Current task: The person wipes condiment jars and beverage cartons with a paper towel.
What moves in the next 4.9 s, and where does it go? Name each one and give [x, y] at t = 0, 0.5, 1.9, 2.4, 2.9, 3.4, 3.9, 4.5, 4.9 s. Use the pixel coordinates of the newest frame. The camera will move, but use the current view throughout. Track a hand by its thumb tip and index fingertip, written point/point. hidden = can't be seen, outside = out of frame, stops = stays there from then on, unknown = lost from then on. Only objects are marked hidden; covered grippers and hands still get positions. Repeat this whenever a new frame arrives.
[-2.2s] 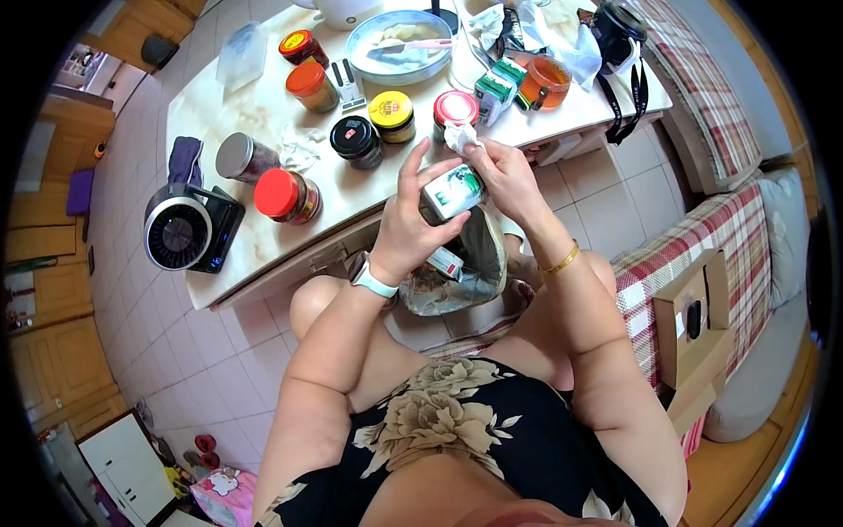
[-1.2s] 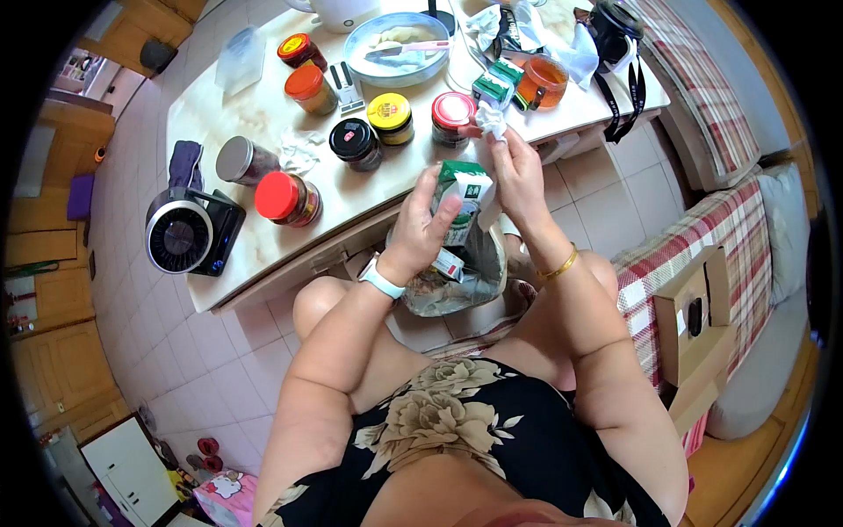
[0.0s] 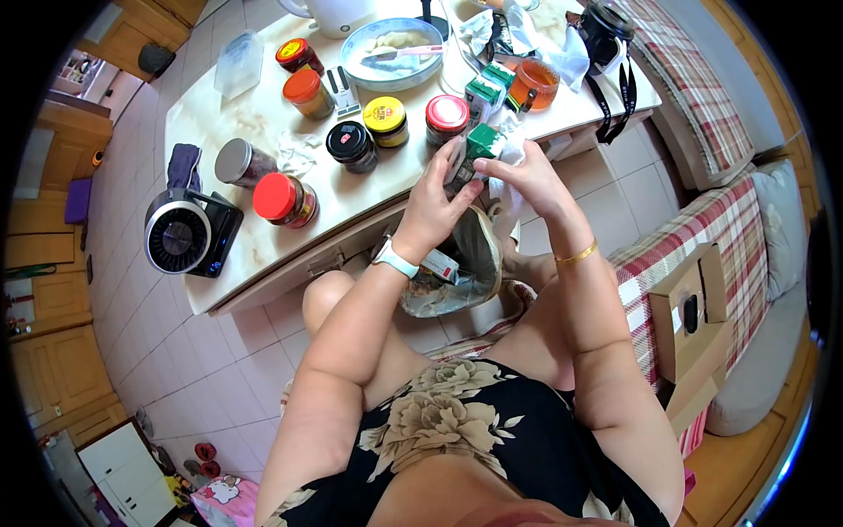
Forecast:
green and white milk carton: [476, 155] [459, 153] [438, 197] [423, 187] [430, 171] [441, 173] [428, 188] [438, 191] [440, 176]
white paper towel: [508, 171] [525, 166] [454, 191] [446, 182] [464, 147] [469, 170] [432, 153] [447, 169] [477, 135]
left hand: [483, 189]/[459, 138] [468, 178]/[442, 149] [455, 207]/[447, 167] [447, 193]/[425, 155] [444, 187]/[417, 143] [459, 194]/[429, 149] [451, 189]/[417, 144] [456, 200]/[435, 151] [453, 192]/[420, 144]
right hand: [478, 164]/[478, 145] [551, 106]/[534, 103] [463, 197]/[446, 169] [437, 197]/[422, 160] [455, 171]/[444, 145] [476, 140]/[448, 144] [458, 173]/[450, 157] [460, 177]/[468, 169] [511, 125]/[492, 116]

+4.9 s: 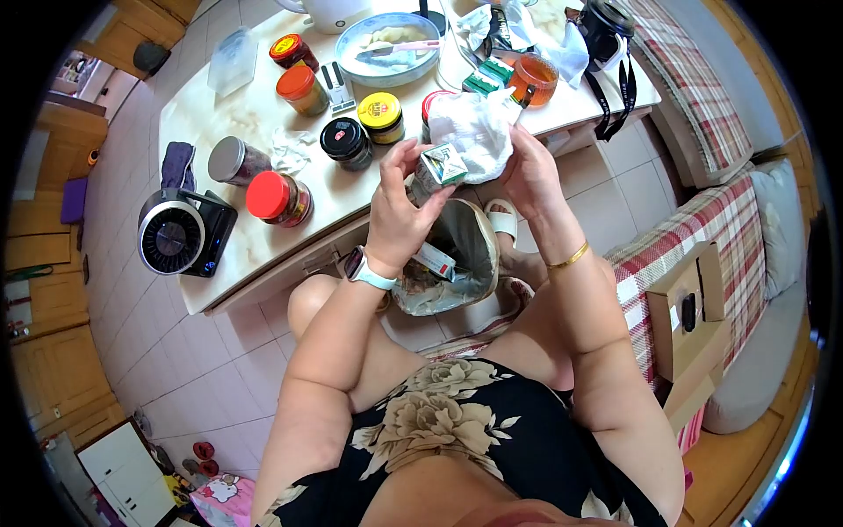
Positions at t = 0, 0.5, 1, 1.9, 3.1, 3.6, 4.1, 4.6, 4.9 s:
green and white milk carton: [436, 174] [421, 167] [432, 164] [442, 149] [424, 155] [433, 175] [436, 175] [446, 182] [447, 179]
white paper towel: [474, 132] [448, 159] [466, 128] [397, 177] [479, 133] [465, 150] [455, 137] [452, 131] [474, 126]
left hand: [449, 190]/[416, 141] [435, 186]/[395, 143] [440, 181]/[415, 146] [431, 198]/[414, 160] [391, 153]/[421, 155] [409, 162]/[435, 167] [409, 161]/[452, 173] [424, 168]/[458, 182] [429, 169]/[456, 178]
right hand: [509, 122]/[490, 113] [450, 160]/[431, 161] [475, 140]/[462, 129] [419, 215]/[397, 187] [498, 139]/[479, 127] [466, 155]/[457, 141] [468, 154]/[453, 134] [471, 139]/[450, 128] [491, 135]/[477, 121]

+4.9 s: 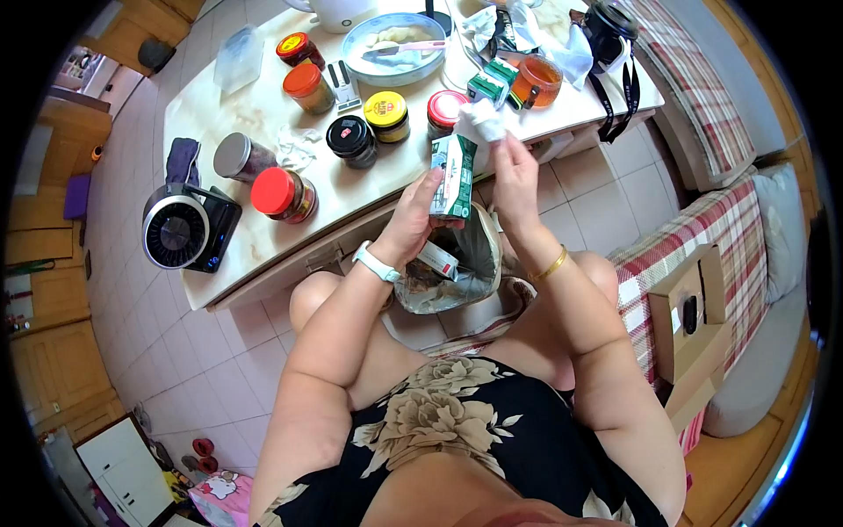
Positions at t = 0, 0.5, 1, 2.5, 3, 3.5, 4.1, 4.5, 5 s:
green and white milk carton: [452, 178] [391, 139] [393, 142] [404, 152] [412, 137] [408, 136] [417, 144] [414, 155] [410, 155]
white paper towel: [479, 125] [411, 181] [414, 179] [462, 185] [410, 175] [416, 168] [428, 171] [434, 189] [448, 176]
left hand: [435, 167]/[461, 176] [377, 147]/[414, 143] [385, 155]/[410, 146] [383, 149]/[412, 138] [397, 157]/[432, 140] [392, 159]/[431, 145] [421, 169]/[436, 149] [425, 176]/[416, 144] [439, 175]/[408, 136]
right hand: [497, 134]/[482, 121] [432, 208]/[415, 176] [436, 198]/[422, 166] [462, 162]/[456, 151] [427, 193]/[422, 153] [428, 195]/[435, 140] [439, 188]/[453, 140] [435, 187]/[416, 178] [450, 168]/[439, 165]

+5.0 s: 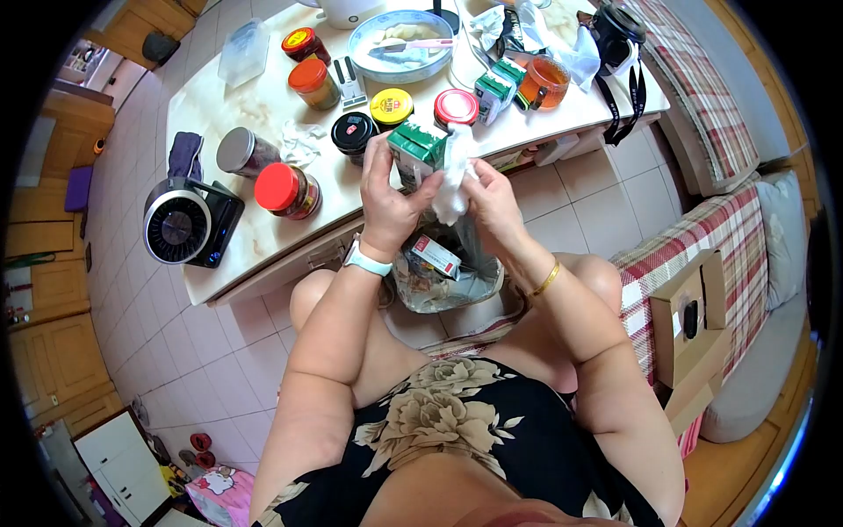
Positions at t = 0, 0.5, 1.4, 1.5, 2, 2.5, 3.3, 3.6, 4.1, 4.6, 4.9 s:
green and white milk carton: [418, 154] [449, 190] [435, 171] [436, 172] [446, 181] [437, 147] [532, 112] [522, 109] [516, 101] [503, 98] [514, 100]
white paper towel: [454, 175] [457, 163] [495, 138] [432, 165] [491, 151] [459, 195] [536, 155] [536, 146] [536, 131] [536, 114] [493, 127]
left hand: [447, 175]/[416, 134] [461, 204]/[453, 166] [412, 150]/[444, 143] [426, 169]/[444, 152] [442, 174]/[448, 152] [400, 149]/[425, 135] [469, 199]/[463, 184] [458, 196]/[455, 180] [439, 195]/[434, 178] [416, 174]/[396, 153] [408, 166]/[380, 149]
right hand: [457, 168]/[446, 164] [452, 174]/[457, 152] [488, 158]/[491, 135] [438, 199]/[430, 169] [501, 147]/[492, 127] [454, 174]/[460, 151] [526, 121]/[555, 110] [516, 124]/[546, 110] [513, 115]/[542, 90] [522, 95]/[544, 77] [484, 116]/[488, 101]

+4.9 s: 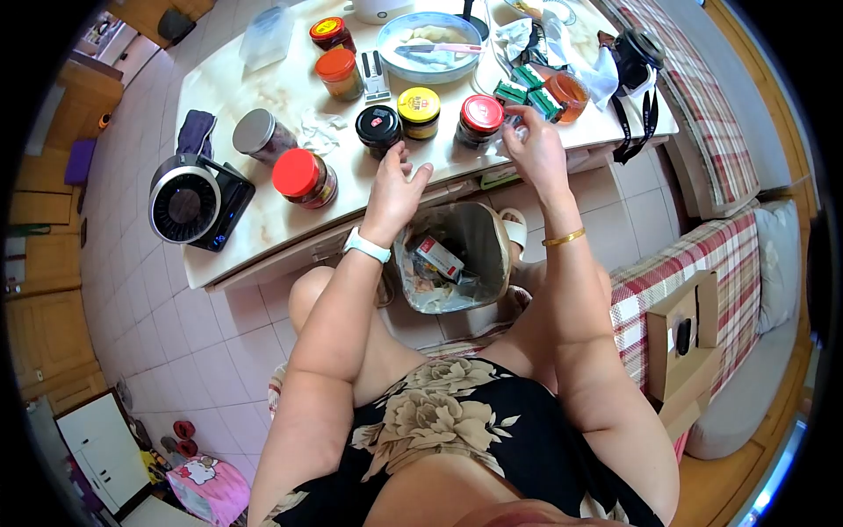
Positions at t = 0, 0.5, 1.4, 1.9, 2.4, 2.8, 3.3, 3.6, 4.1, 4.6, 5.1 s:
white paper towel: [516, 136] [508, 143] [482, 156] [485, 166] [470, 162] [494, 161] [459, 180] [460, 177] [469, 210] [491, 157] [477, 167]
dark sauce jar with red printed lid: [478, 121] [468, 127] [445, 138] [446, 151] [458, 171] [474, 166] [446, 139] [448, 140] [482, 159] [414, 133] [465, 137]
left hand: [429, 165]/[401, 146] [436, 169]/[410, 147] [457, 172]/[425, 138] [467, 171]/[440, 142] [482, 187]/[457, 154] [485, 197]/[466, 156] [459, 152]/[452, 138] [453, 151]/[455, 136] [503, 191]/[470, 138] [421, 141]/[412, 119] [450, 153]/[456, 135]
right hand: [509, 124]/[513, 110] [504, 133]/[506, 115] [478, 149]/[483, 115] [482, 168]/[479, 142] [477, 163]/[461, 145] [501, 136]/[477, 134] [477, 171]/[479, 144] [476, 172]/[482, 138] [483, 163]/[455, 171] [511, 147]/[487, 139] [486, 157]/[484, 131]

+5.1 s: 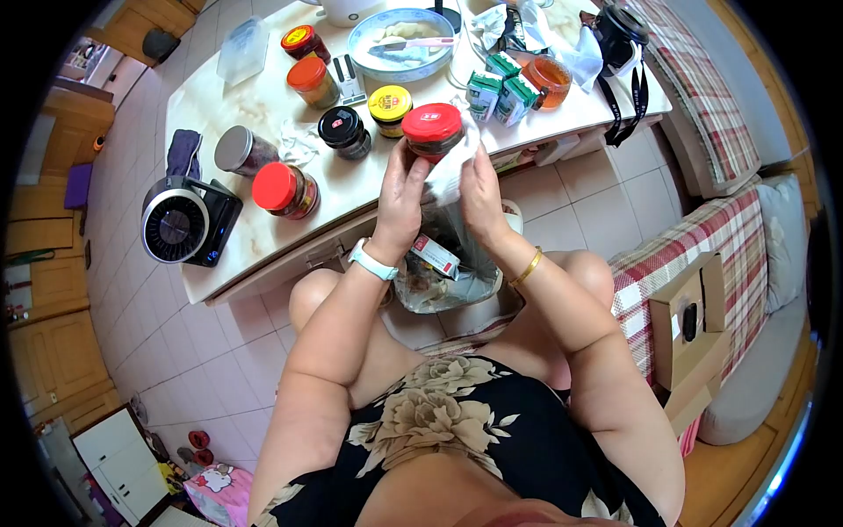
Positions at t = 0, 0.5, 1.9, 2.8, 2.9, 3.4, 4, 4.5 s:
white paper towel: [450, 165] [440, 173] [467, 131] [455, 212] [445, 212] [473, 180] [471, 188] [469, 157]
dark sauce jar with red printed lid: [432, 136] [427, 139] [427, 151] [437, 150] [433, 149] [419, 141] [465, 133] [466, 112]
left hand: [417, 154]/[426, 134] [431, 161]/[433, 142] [459, 174]/[430, 137] [464, 176]/[413, 133] [458, 171]/[406, 130] [446, 162]/[406, 133] [484, 157]/[444, 113] [447, 156]/[412, 134]
right hand: [458, 153]/[456, 126] [457, 156]/[448, 135] [470, 143]/[457, 139] [463, 157]/[444, 164] [461, 162]/[443, 167] [469, 178]/[488, 162] [472, 153]/[484, 136] [465, 142]/[498, 119]

